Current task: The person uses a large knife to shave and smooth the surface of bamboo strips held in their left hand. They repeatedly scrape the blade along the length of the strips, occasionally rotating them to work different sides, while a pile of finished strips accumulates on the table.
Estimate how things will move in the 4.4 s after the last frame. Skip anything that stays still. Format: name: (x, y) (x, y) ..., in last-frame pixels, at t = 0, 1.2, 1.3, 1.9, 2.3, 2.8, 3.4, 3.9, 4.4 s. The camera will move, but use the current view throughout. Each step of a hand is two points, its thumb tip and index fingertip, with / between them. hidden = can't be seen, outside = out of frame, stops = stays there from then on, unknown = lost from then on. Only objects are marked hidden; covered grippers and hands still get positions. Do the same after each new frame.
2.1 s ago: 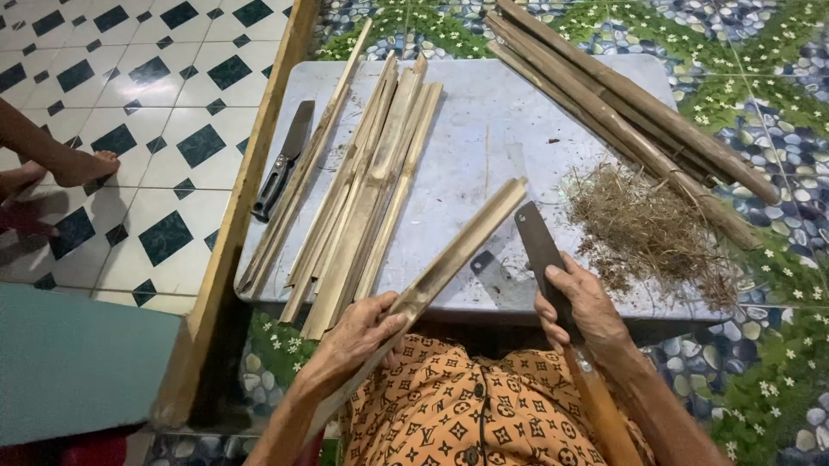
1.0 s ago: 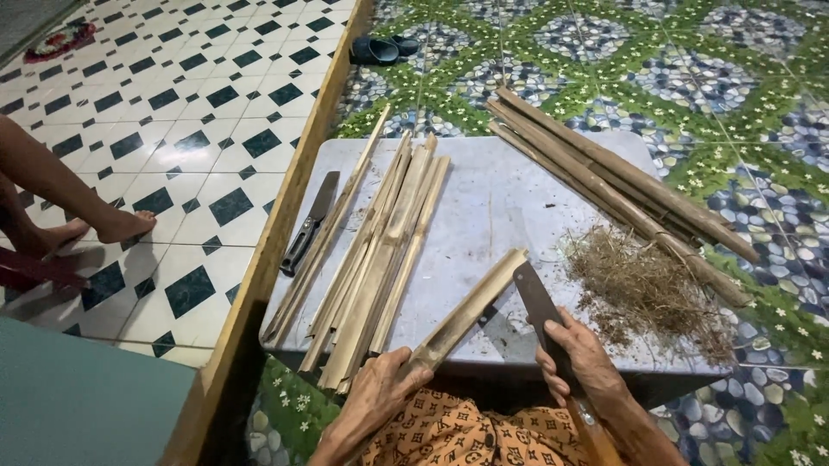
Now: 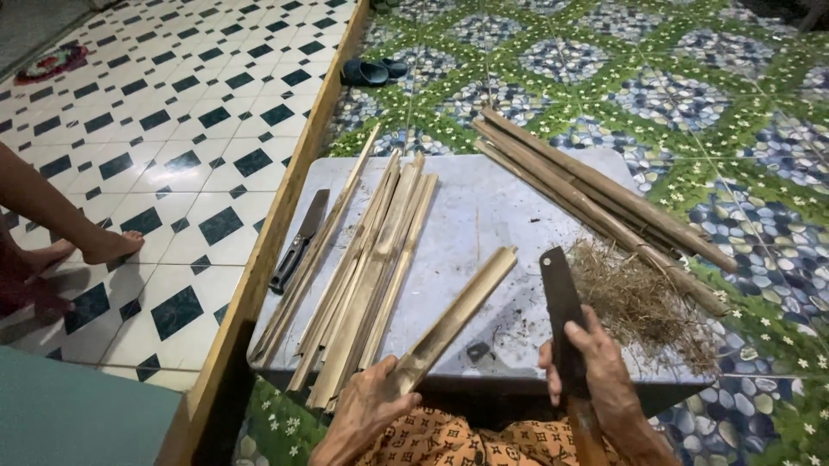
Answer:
large dark knife with wooden handle: (574, 364) (525, 429) (524, 428) (602, 356) (554, 371) (521, 406) (560, 373) (495, 436) (597, 365)
wide split bamboo strip: (407, 375) (432, 393) (432, 391) (401, 366) (412, 394) (417, 385) (399, 382) (386, 363) (387, 376)
left hand: (412, 394)/(397, 380) (440, 413)/(419, 399) (439, 419)/(425, 381) (412, 387)/(410, 368) (431, 411)/(414, 401) (423, 403)/(415, 398) (403, 398)/(397, 386) (386, 372)/(379, 364) (387, 392)/(378, 375)
right hand: (573, 323)/(560, 309) (503, 408)/(477, 398) (505, 408)/(478, 400) (596, 321)/(571, 310) (541, 343)/(523, 306) (502, 378)/(480, 351) (549, 343)/(531, 310) (478, 422)/(452, 404) (585, 334)/(562, 317)

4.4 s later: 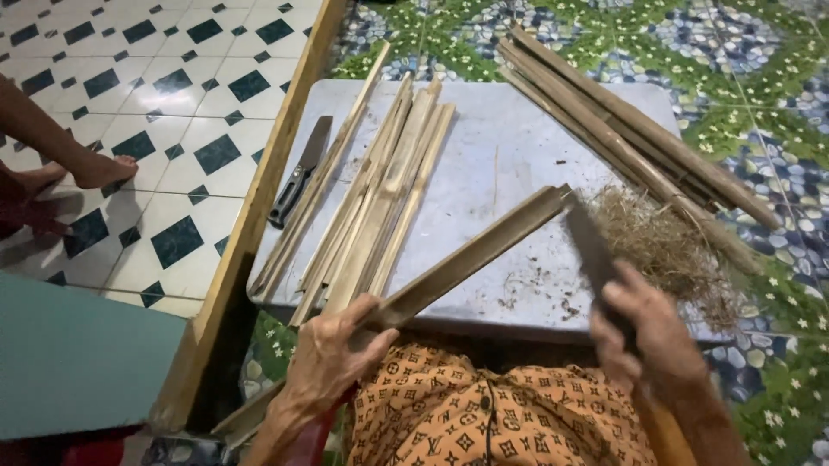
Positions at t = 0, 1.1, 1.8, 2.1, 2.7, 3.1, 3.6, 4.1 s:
large dark knife with wooden handle: (619, 315) (534, 360) (606, 320) (546, 375) (584, 318) (589, 314) (568, 336) (548, 356)
wide split bamboo strip: (391, 313) (405, 313) (312, 184) (381, 216) (485, 246) (494, 240) (509, 271) (499, 279)
left hand: (390, 330)/(381, 312) (406, 327)/(403, 312) (334, 198)/(331, 181) (409, 220)/(408, 221) (471, 279)/(448, 255) (456, 263)/(455, 211) (470, 291)/(462, 271) (466, 308)/(447, 263)
right hand: (612, 281)/(586, 262) (519, 328)/(490, 303) (597, 290)/(584, 285) (527, 344)/(496, 316) (574, 291)/(561, 273) (579, 281)/(570, 250) (555, 301)/(536, 285) (533, 333)/(508, 293)

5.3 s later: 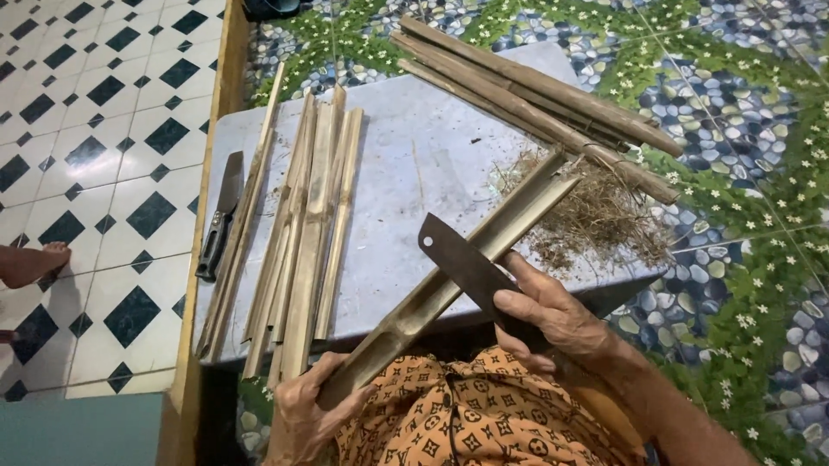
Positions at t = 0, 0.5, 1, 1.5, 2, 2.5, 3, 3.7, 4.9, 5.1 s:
large dark knife with wooden handle: (517, 315) (592, 251) (475, 367) (575, 262) (510, 308) (525, 311) (477, 356) (503, 325) (543, 286) (518, 313)
wide split bamboo strip: (408, 324) (379, 347) (369, 289) (352, 339) (366, 336) (368, 287) (402, 319) (398, 314) (378, 335) (373, 329)
left hand: (366, 387)/(351, 362) (344, 416)/(332, 388) (336, 362)/(310, 341) (316, 411)/(302, 387) (335, 397)/(318, 377) (358, 372)/(351, 325) (368, 370)/(373, 357) (368, 376)/(376, 346) (355, 376)/(350, 367) (356, 365)/(346, 350)
right hand: (498, 301)/(471, 267) (580, 218)/(563, 179) (450, 352)/(420, 318) (563, 229)/(541, 202) (491, 290)/(466, 275) (512, 287)/(484, 276) (455, 337)/(416, 313) (482, 299)/(461, 273) (522, 255)/(505, 258) (492, 279)/(472, 255)

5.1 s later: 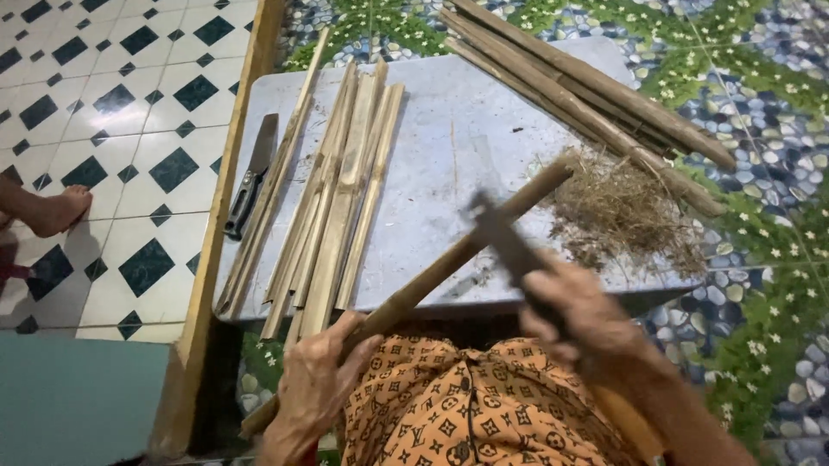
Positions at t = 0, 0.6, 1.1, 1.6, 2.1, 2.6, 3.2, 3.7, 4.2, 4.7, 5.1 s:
large dark knife with wooden handle: (551, 308) (631, 259) (491, 355) (621, 256) (484, 360) (605, 250) (508, 346) (588, 264) (613, 245) (513, 393) (531, 320)
wide split bamboo strip: (395, 307) (385, 316) (398, 313) (381, 329) (405, 313) (388, 339) (404, 328) (400, 330) (394, 326) (311, 217) (393, 252)
left hand: (376, 340)/(367, 325) (361, 354)/(347, 341) (389, 342)/(386, 341) (358, 361)/(361, 367) (392, 341)/(405, 299) (364, 363)/(379, 323) (397, 375)/(409, 306) (389, 376)/(389, 309) (380, 381)/(381, 312) (355, 231)/(324, 235) (407, 260)/(420, 274)
right hand: (530, 270)/(507, 245) (620, 214)/(600, 209) (465, 337)/(430, 324) (615, 213)/(588, 219) (462, 342)/(437, 345) (600, 219)/(572, 206) (488, 335)/(475, 351) (578, 220)/(552, 204) (609, 207)/(597, 221) (489, 368)/(446, 326) (516, 295)/(496, 249)

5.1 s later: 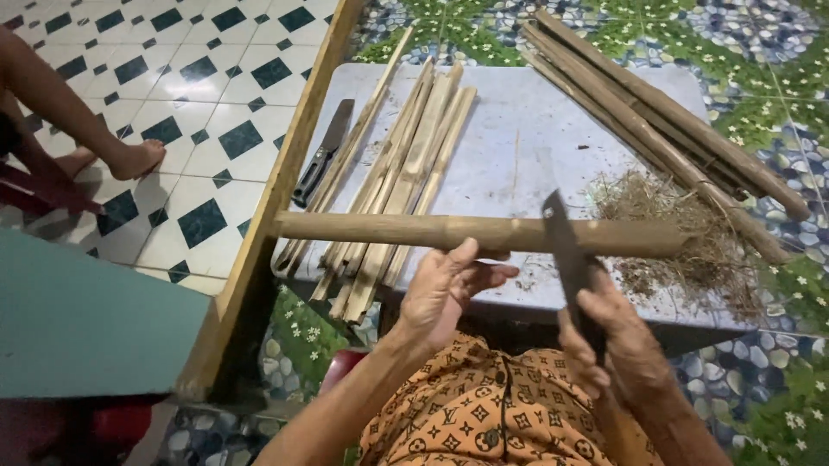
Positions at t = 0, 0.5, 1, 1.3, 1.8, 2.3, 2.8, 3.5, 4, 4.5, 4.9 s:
large dark knife with wooden handle: (589, 321) (593, 303) (604, 301) (535, 345) (595, 301) (562, 335) (594, 319) (717, 285) (595, 322) (678, 287) (597, 312)
wide split bamboo strip: (464, 234) (478, 239) (503, 257) (502, 255) (533, 247) (527, 242) (528, 256) (492, 256) (496, 271) (494, 271) (510, 257)
left hand: (478, 242)/(487, 259) (454, 261)/(444, 206) (457, 302)/(445, 266) (472, 300)/(468, 280) (468, 337)/(479, 299) (449, 309)/(452, 293) (452, 311)/(457, 291) (429, 330)/(428, 307) (423, 333)/(421, 316) (431, 340)/(432, 325) (455, 343)/(462, 325)
right hand: (580, 293)/(562, 249) (585, 275)/(572, 241) (603, 265)/(588, 233) (515, 316)/(489, 275) (587, 279)/(574, 228) (547, 309)/(517, 284) (583, 292)/(555, 267) (725, 249)/(696, 234) (587, 290)/(562, 263) (679, 250)/(654, 229) (591, 284)/(565, 270)

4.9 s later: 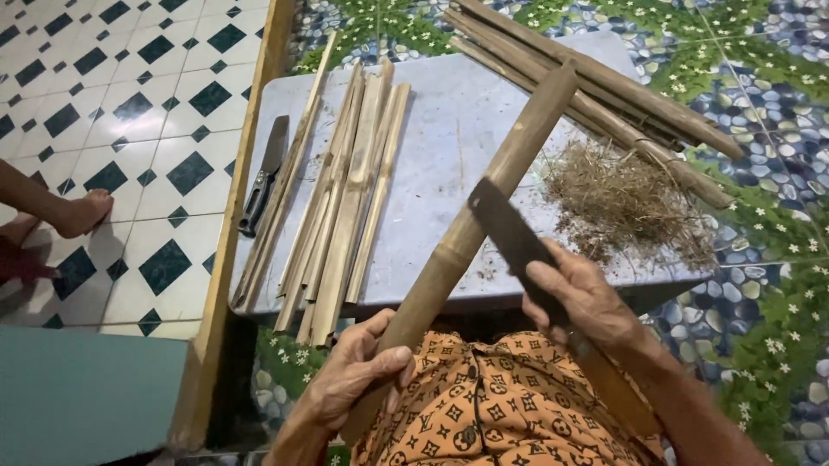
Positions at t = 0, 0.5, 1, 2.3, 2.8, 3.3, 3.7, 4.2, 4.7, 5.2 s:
large dark knife with wooden handle: (547, 293) (538, 304) (511, 342) (526, 314) (605, 256) (560, 281) (511, 336) (611, 258) (499, 349) (526, 327)
wide split bamboo strip: (453, 254) (456, 248) (456, 268) (448, 279) (453, 295) (442, 275) (442, 300) (427, 313) (398, 275) (403, 276)
left hand: (409, 352)/(419, 331) (411, 353)/(425, 326) (400, 356)/(418, 334) (388, 359)/(386, 336) (395, 382)/(389, 348) (378, 341)/(392, 317) (397, 350)/(410, 346) (369, 363)/(389, 353) (367, 339)/(389, 321) (353, 348)/(374, 340)
right hand: (535, 266)/(511, 256) (525, 280)/(507, 249) (490, 332)/(466, 332) (509, 295)/(487, 297) (599, 232)/(572, 191) (548, 254)/(526, 234) (489, 316)/(456, 286) (598, 225)/(577, 207) (478, 332)/(446, 305) (507, 307)/(478, 293)

